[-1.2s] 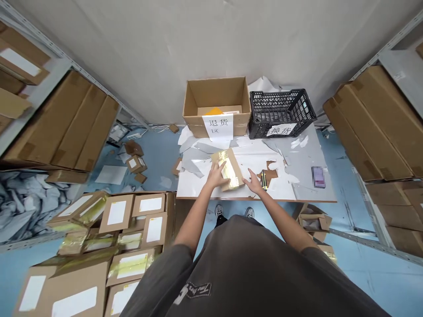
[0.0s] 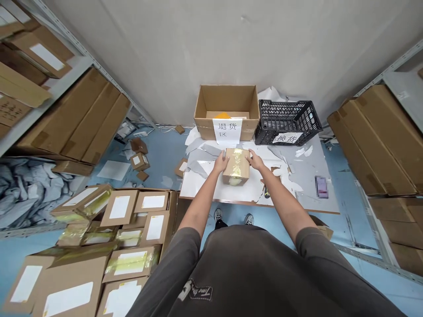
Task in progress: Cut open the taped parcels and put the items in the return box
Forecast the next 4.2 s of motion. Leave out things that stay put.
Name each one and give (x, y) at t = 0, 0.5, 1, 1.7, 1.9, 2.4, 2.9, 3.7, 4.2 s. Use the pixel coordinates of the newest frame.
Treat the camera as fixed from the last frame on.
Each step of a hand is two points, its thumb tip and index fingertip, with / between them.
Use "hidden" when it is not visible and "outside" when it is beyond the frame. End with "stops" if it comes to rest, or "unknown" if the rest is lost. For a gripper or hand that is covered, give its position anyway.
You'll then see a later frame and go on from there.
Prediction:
black and yellow utility knife: (266, 191) (266, 191) (266, 191) (266, 191) (266, 191) (266, 191) (266, 191) (268, 181) (268, 184)
left hand: (230, 158)/(227, 151) (229, 175)/(229, 164) (234, 163)/(231, 153) (231, 173)/(232, 165) (232, 158)/(231, 152) (232, 178)/(229, 162) (233, 158)/(229, 149) (230, 178)/(233, 158) (235, 182)/(232, 161)
right hand: (245, 156)/(247, 150) (245, 176)/(244, 167) (242, 157)/(242, 149) (250, 171)/(248, 165) (248, 155)/(248, 153) (243, 177)/(244, 165) (248, 156)/(248, 149) (264, 182)/(267, 172) (266, 185)/(268, 184)

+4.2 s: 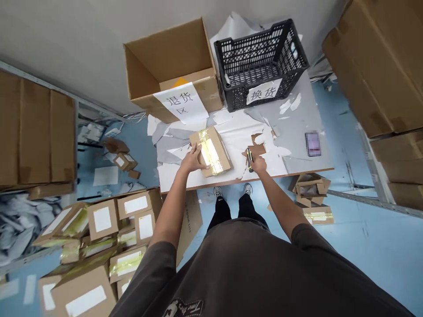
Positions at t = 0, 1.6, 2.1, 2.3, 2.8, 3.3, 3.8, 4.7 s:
small taped cardboard parcel: (211, 151) (211, 155) (212, 156) (212, 155) (213, 153) (214, 153) (210, 155) (196, 156)
black and yellow utility knife: (250, 158) hidden hidden hidden (204, 160) (225, 177) (229, 153) (216, 147)
left hand: (209, 168)/(201, 144) (208, 163)/(196, 142) (209, 164)/(196, 143) (208, 163)/(196, 143) (207, 163)/(195, 143) (208, 163)/(195, 142) (203, 165)/(187, 144) (209, 175)/(213, 158)

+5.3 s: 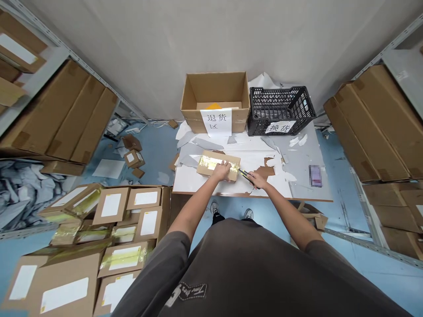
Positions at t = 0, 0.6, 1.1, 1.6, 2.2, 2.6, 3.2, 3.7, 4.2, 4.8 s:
black and yellow utility knife: (247, 176) (252, 182) (249, 175) (249, 175) (248, 172) (250, 170) (249, 173) (259, 167) (241, 162) (238, 162)
left hand: (228, 183)/(232, 168) (230, 173)/(230, 160) (229, 169)/(230, 156) (230, 167)/(230, 156) (230, 167)/(230, 158) (230, 168)/(229, 158) (230, 169)/(229, 159) (231, 170)/(229, 159) (214, 170)/(209, 159) (209, 178)/(218, 169)
right hand: (247, 175)/(248, 179) (250, 178)/(251, 183) (248, 176)/(246, 173) (248, 177)/(246, 173) (247, 174)/(245, 170) (248, 173)/(246, 169) (248, 177)/(246, 173) (258, 169)/(258, 165) (230, 166)/(239, 159) (228, 166)/(236, 161)

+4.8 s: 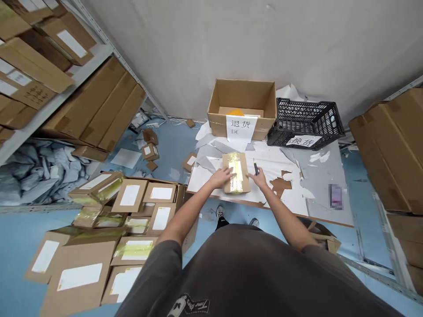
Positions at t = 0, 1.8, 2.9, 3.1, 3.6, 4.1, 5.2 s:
black and yellow utility knife: (256, 169) (265, 194) (267, 182) (268, 178) (267, 179) (259, 181) (254, 172)
left hand: (226, 182)/(236, 174) (244, 190)/(247, 174) (244, 177)/(246, 167) (244, 178)/(246, 167) (245, 176)/(246, 168) (235, 176)/(234, 162) (230, 176)/(230, 178)
right hand: (246, 173)/(254, 168) (260, 191)/(266, 195) (265, 183)/(263, 178) (269, 181)/(267, 177) (268, 181)/(266, 177) (249, 185)/(256, 183) (250, 168)/(248, 166)

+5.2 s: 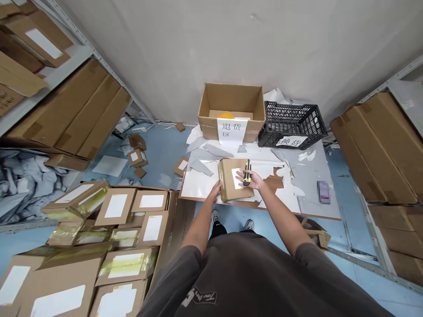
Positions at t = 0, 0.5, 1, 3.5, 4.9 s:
small taped cardboard parcel: (236, 179) (232, 179) (232, 170) hidden (233, 172)
black and yellow utility knife: (247, 173) (254, 186) (245, 180) hidden (255, 167)
right hand: (244, 170)/(242, 168) (253, 183)/(246, 177) (240, 178)/(235, 176) (235, 179)/(236, 174) (246, 176)/(255, 171)

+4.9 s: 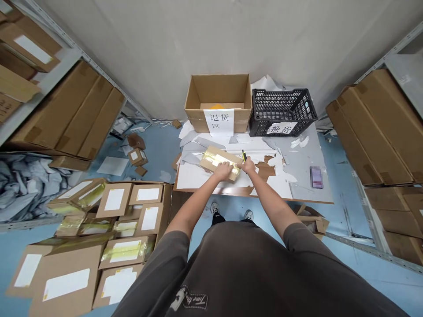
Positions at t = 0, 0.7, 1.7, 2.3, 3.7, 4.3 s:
small taped cardboard parcel: (221, 163) (219, 170) stops
black and yellow utility knife: (245, 157) (245, 161) (245, 163) (247, 172) stops
left hand: (228, 179)/(232, 168) (230, 181)/(233, 169) (230, 183)/(232, 170) (229, 185)/(230, 171) (230, 173)/(230, 158) (228, 171)/(228, 162)
right hand: (236, 166)/(245, 161) (235, 167)/(245, 164) (235, 166)/(243, 165) (246, 173)/(250, 176) (246, 179)/(245, 177) (247, 177)/(246, 174)

